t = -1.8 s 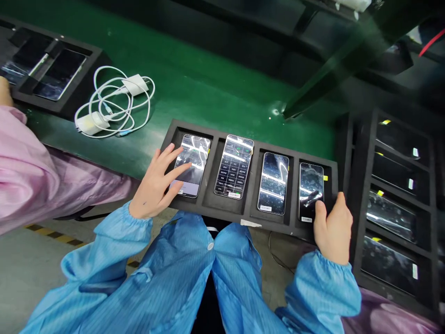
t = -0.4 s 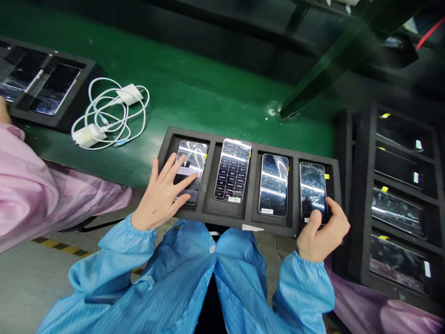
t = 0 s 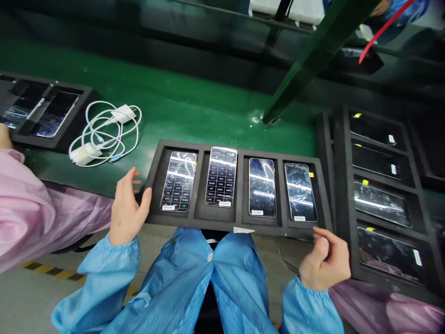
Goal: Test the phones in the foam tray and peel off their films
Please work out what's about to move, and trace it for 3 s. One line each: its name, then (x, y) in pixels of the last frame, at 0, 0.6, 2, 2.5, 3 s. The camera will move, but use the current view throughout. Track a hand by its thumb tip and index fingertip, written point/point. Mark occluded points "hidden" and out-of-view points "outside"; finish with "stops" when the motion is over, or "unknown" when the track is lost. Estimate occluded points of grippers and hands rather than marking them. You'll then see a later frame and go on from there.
black foam tray of four phones, with white tape on its edge: (241, 188) (222, 182) (218, 150) (195, 112) (196, 114)
white charger with coiled cable: (106, 134) (106, 134) (106, 134) (106, 134) (105, 147)
left hand: (150, 189)/(138, 167) (135, 172)/(128, 161) unknown
right hand: (324, 237)/(314, 228) (322, 253)/(320, 247) (288, 205)/(293, 196) (246, 164)/(257, 154) (238, 157)/(256, 145)

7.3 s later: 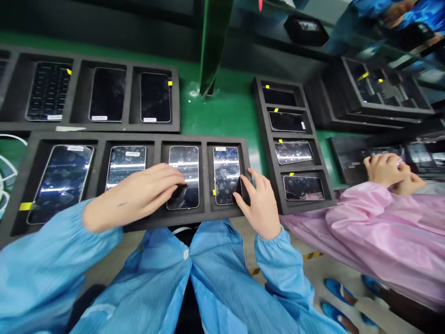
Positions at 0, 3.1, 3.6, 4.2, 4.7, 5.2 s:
black foam tray of four phones with yellow film tabs: (154, 181) (136, 220) (152, 198) (144, 183) stops
right hand: (236, 193)/(239, 177) (272, 229)/(266, 196) (246, 189)/(247, 174) (220, 192)/(232, 175) (228, 183)/(227, 173) (229, 183)/(226, 172)

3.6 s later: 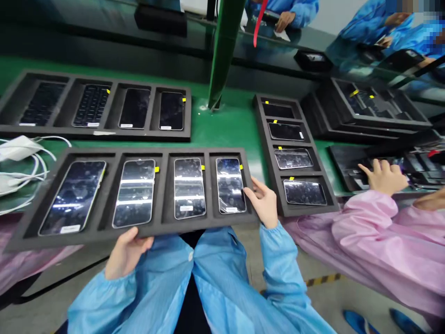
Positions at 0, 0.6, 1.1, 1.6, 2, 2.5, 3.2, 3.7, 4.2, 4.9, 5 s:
black foam tray of four phones with yellow film tabs: (163, 193) (159, 179) stops
left hand: (145, 228)/(165, 245) (196, 184)/(205, 179) (186, 179)/(194, 172) (186, 182)/(195, 177) (186, 182)/(194, 178) (171, 173)/(185, 158) (167, 184)/(176, 162) (171, 176)/(176, 155) (173, 191)/(182, 180) (169, 174)/(182, 157) (171, 175)/(182, 156)
right hand: (248, 189)/(249, 176) (224, 191)/(235, 176) (232, 182)/(231, 174) (232, 182)/(230, 173) (233, 184)/(230, 173) (232, 183)/(230, 171) (230, 180)/(228, 163) (232, 173)/(233, 156) (230, 183)/(226, 190) (224, 172)/(220, 162) (223, 172)/(219, 160)

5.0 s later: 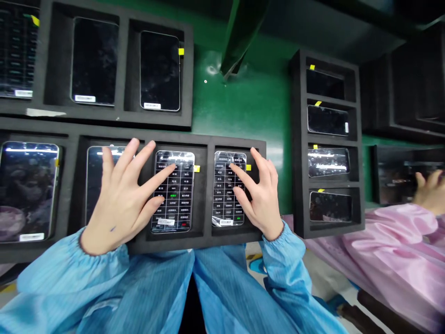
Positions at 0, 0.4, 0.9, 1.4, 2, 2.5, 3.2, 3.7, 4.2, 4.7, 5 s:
left hand: (161, 192)/(176, 167) (165, 194)/(175, 164) (156, 190)/(166, 158) (154, 183)/(162, 154) (168, 184)/(178, 156) (174, 187)/(182, 154) (170, 197)/(182, 166) (169, 199)/(183, 177) (142, 218)/(160, 190) (166, 221)/(177, 195) (156, 234)/(170, 199)
right hand: (235, 185)/(231, 167) (236, 184)/(238, 160) (241, 182)/(240, 162) (224, 177)/(221, 157) (239, 176)/(236, 159) (243, 175)/(242, 158) (244, 188)/(235, 178) (232, 195)/(226, 178) (223, 206)/(217, 194) (244, 205)/(231, 197) (245, 202)/(233, 192)

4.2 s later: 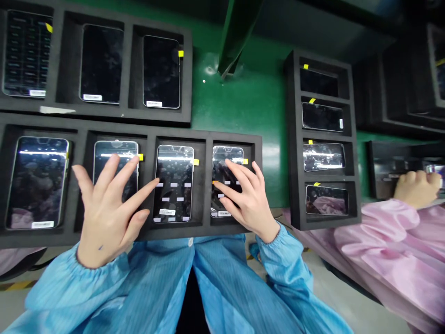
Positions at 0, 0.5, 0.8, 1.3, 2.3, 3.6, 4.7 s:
left hand: (145, 205)/(162, 181) (167, 210)/(177, 184) (157, 220)/(171, 186) (179, 212)/(191, 185) (148, 232)/(163, 202) (159, 246)/(175, 223) (158, 252)/(179, 219)
right hand: (221, 197)/(215, 186) (241, 195)/(228, 189) (242, 193)/(230, 184) (251, 205)/(236, 197) (234, 215)/(221, 204) (240, 227)/(227, 219) (244, 228)/(229, 218)

